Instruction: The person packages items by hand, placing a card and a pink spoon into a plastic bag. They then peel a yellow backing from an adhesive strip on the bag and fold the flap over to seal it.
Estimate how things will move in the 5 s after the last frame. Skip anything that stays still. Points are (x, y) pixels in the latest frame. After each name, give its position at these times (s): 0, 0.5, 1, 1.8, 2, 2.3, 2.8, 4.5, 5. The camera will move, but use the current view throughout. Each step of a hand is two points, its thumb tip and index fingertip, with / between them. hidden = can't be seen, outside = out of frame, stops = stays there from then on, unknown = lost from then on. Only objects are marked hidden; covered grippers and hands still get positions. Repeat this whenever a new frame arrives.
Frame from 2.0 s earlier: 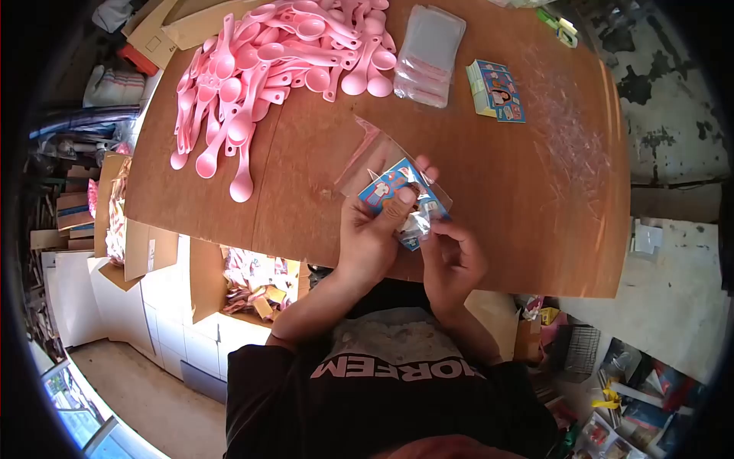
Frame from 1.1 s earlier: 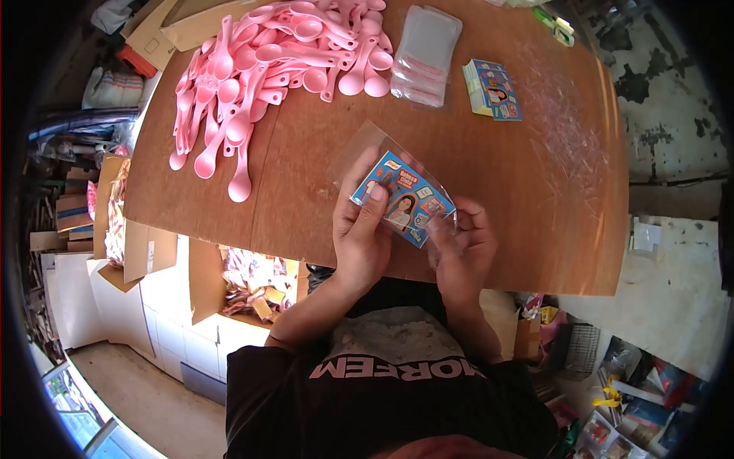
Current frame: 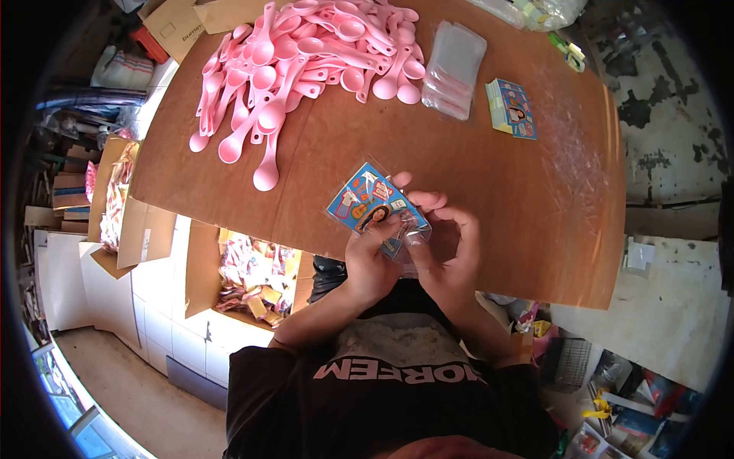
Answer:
clear plastic bag: (384, 212) (313, 219) (309, 215) (333, 203) (354, 202) (375, 215) (431, 228) (510, 225) (486, 208)
blue printed card with yellow back: (373, 207) (275, 193) (272, 196) (295, 186) (317, 181) (342, 190) (405, 200) hidden (475, 238)
pink plastic spoon: (403, 80) (403, 80) (426, 150) (461, 222) (453, 256) (434, 256) (446, 227) (480, 228) (474, 208)
left hand: (395, 216)/(401, 174) (269, 198)/(277, 148) (270, 195)/(281, 151) (290, 169)/(303, 144) (310, 164)/(321, 144) (338, 172)/(353, 152) (400, 181)/(427, 170) (489, 231)/(503, 201) (473, 198)/(484, 187)
right hand: (416, 232)/(431, 216) (427, 152)/(425, 138) (435, 184)/(431, 173) (493, 243)/(499, 233) (487, 292)/(498, 291) (470, 300)/(477, 300) (475, 274)/(487, 280) (595, 147)/(599, 141) (500, 224)/(496, 197)

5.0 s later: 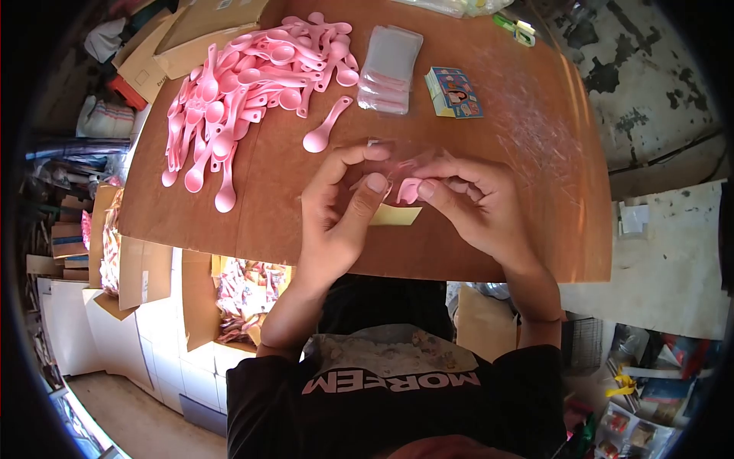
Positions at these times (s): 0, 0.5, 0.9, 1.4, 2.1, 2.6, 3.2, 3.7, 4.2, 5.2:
clear plastic bag: (399, 181) (397, 217) (393, 222) (300, 326) hidden hidden hidden hidden hidden hidden
blue printed card with yellow back: (393, 213) (387, 235) (388, 238) (297, 332) hidden hidden hidden hidden hidden hidden
pink plastic spoon: (408, 190) (403, 204) (402, 206) (322, 314) hidden hidden hidden hidden hidden hidden
clear plastic bag: hidden hidden hidden hidden (388, 61) (383, 83) (303, 157) (317, 173) (327, 178) (354, 181)
blue printed card with yellow back: hidden hidden hidden hidden hidden hidden (445, 82) (465, 93) (393, 208) (374, 200)
left hand: (377, 172)/(387, 159) (371, 200)/(382, 190) (368, 209)/(378, 197) (307, 311)/(318, 303) (309, 319)/(316, 319) (349, 231)/(352, 204) (312, 176)/(324, 155) (325, 182)/(298, 141) (336, 177)/(306, 141) (373, 194)/(350, 154)
right hand: (422, 196)/(413, 169) (428, 202)/(418, 195) (428, 213)/(418, 204) (424, 186)/(419, 167) (399, 69)/(403, 69) (398, 80)/(394, 77) (433, 121)/(438, 105) (480, 105)/(482, 98) (419, 218)/(423, 198) (408, 214)/(409, 189)

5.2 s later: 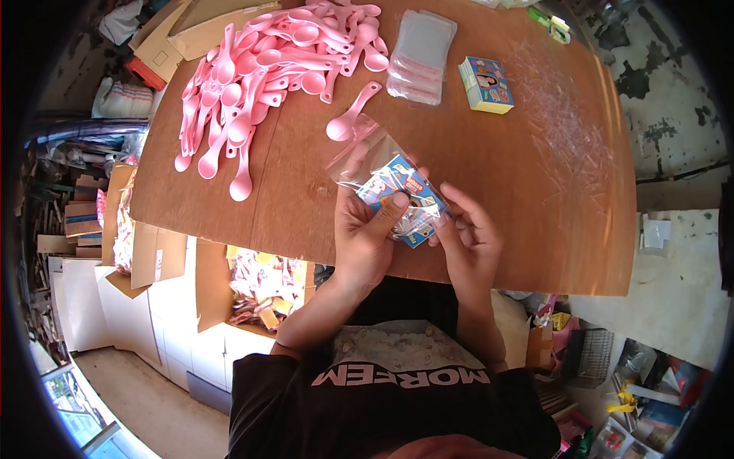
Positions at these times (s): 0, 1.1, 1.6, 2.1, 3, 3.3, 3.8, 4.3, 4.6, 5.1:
pink plastic spoon: (352, 112) (352, 112) (352, 112) (352, 112) (353, 136) (369, 227) (376, 222) (391, 227) (386, 234) (360, 234)
clear plastic bag: (382, 178) (396, 201) (400, 208) (359, 207) (262, 208) (278, 200) (297, 199) (300, 208) (304, 214) (336, 223)
blue printed card with yellow back: (404, 201) (402, 206) (399, 205) (341, 190) (227, 202) (240, 195) (264, 195) (260, 202) (262, 206) (293, 213)
left hand: (403, 195)/(378, 148) (384, 196)/(362, 151) (394, 210)/(376, 164) (358, 202)/(371, 166) (232, 194)/(243, 172) (237, 185)/(251, 161) (255, 186)/(272, 158) (242, 193)/(265, 168) (270, 199)/(268, 170) (296, 202)/(317, 177)
right hand: (438, 218)/(441, 190) (436, 224)/(441, 202) (423, 226)/(427, 215) (414, 232)/(422, 214) (389, 142)/(391, 134) (435, 230)/(412, 227) (449, 235)/(429, 234) (455, 242)/(439, 242) (451, 249)/(435, 252) (435, 251)/(409, 254)

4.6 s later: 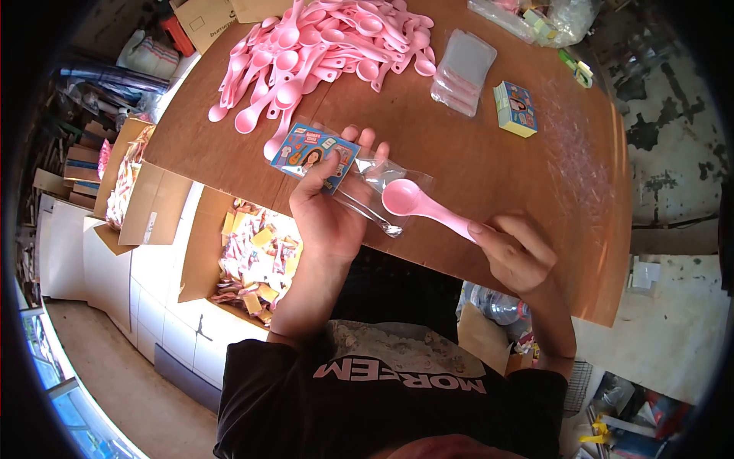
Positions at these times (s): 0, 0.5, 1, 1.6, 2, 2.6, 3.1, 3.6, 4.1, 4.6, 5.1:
pink plastic spoon: (428, 208) (407, 201) (578, 165) (510, 217) (497, 237) (501, 214) (495, 191) (509, 185) (497, 188) (484, 191) (476, 190)
clear plastic bag: (352, 176) (384, 189) (545, 154) (510, 203) (514, 213) (506, 197) (501, 182) (497, 170) (483, 185) (468, 199) (459, 209)
blue printed card with yellow back: (315, 157) (347, 169) (499, 137) (489, 234) (486, 244) (483, 238) (481, 201) (487, 194) (469, 221) (457, 223) (451, 217)
left hand: (325, 151)/(325, 127) (353, 159)/(374, 144) (365, 169)/(349, 134) (507, 188)/(508, 154) (496, 194)/(506, 175) (480, 180)/(483, 141) (480, 162)/(479, 147) (495, 209)/(490, 124) (468, 187)/(467, 157) (443, 170)/(448, 158) (430, 177)/(449, 175)
right hand: (482, 232)/(475, 227) (470, 230)/(454, 223) (602, 183)/(601, 165) (548, 183)/(540, 176) (535, 182)/(539, 166) (653, 152)/(643, 148) (572, 157)/(570, 130) (526, 179)/(527, 165) (508, 188)/(499, 175) (499, 193)/(492, 179) (493, 199)/(485, 193)

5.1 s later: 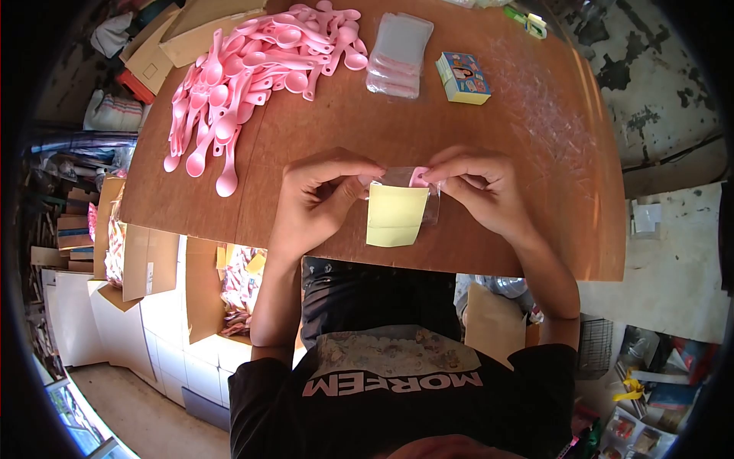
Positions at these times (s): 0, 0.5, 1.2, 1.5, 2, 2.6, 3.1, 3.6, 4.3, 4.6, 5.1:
clear plastic bag: hidden hidden hidden (402, 43) (402, 42) (347, 129) (313, 172) (321, 165) (336, 168) (328, 161) (343, 159)
blue printed card with yellow back: hidden hidden hidden hidden hidden hidden (464, 70) (466, 73) (461, 166) (418, 179) (405, 178)
left hand: (363, 178)/(380, 171) (363, 177)/(375, 168) (279, 287)/(276, 263) (284, 288)/(280, 274) (317, 317)/(329, 307) (308, 209)/(336, 177) (295, 173)/(301, 146) (310, 161)/(319, 136) (331, 164)/(332, 137) (329, 160)/(327, 131) (344, 162)/(349, 131)
right hand: (441, 183)/(428, 180) (426, 202)/(421, 176) (414, 87)/(411, 69) (406, 54)/(410, 54) (407, 55)/(410, 57) (373, 167)/(374, 157) (473, 92)/(472, 72) (483, 95)/(478, 83) (488, 198)/(486, 184) (438, 212)/(437, 198) (422, 219)/(421, 207)

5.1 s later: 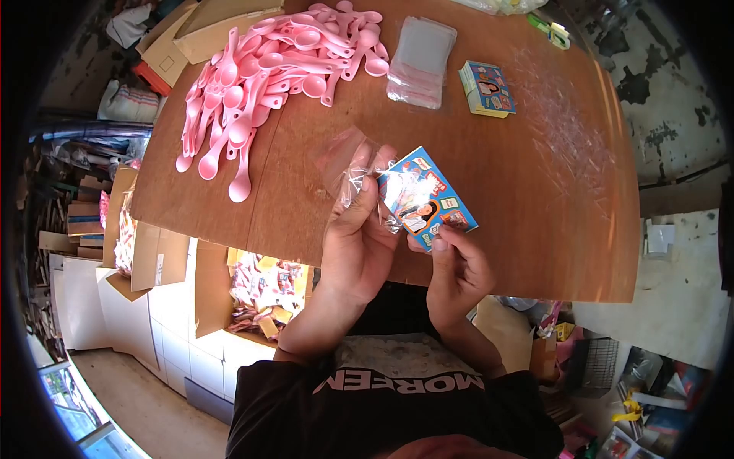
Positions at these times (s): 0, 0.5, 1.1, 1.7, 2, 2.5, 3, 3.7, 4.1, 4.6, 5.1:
clear plastic bag: (361, 176) (370, 181) (398, 196) (395, 196) (372, 195) (383, 205) (377, 214) (364, 225) (299, 229) (283, 230) (293, 235)
blue printed card with yellow back: (425, 199) (411, 212) (407, 198) (395, 191) (393, 212) (391, 215) (380, 217) (345, 208) (265, 205) (250, 211) (261, 216)
pink plastic spoon: (370, 56) (370, 56) (370, 56) (370, 56) (370, 56) (370, 56) (370, 56) (370, 56) (370, 56) (370, 63) (344, 182)
pink plastic spoon: (360, 53) (360, 53) (360, 53) (360, 53) (360, 53) (360, 53) (360, 53) (360, 53) (360, 53) (360, 53) (346, 121)
left hand: (362, 180)/(368, 145) (372, 180)/(375, 142) (414, 212)/(430, 191) (423, 228)/(435, 200) (439, 247)/(435, 200) (372, 208)/(385, 173) (359, 210)/(374, 174) (360, 215)/(376, 176) (259, 206)/(270, 166) (246, 213)/(253, 173) (256, 216)/(262, 174)
right hand: (440, 242)/(440, 229) (427, 251)/(428, 243) (436, 241)/(475, 211) (430, 241)/(442, 220) (432, 239)/(452, 204) (439, 241)/(438, 222) (417, 241)/(417, 233) (394, 238)/(403, 222) (397, 204)/(388, 187) (387, 87)/(371, 79) (362, 164)/(345, 157)

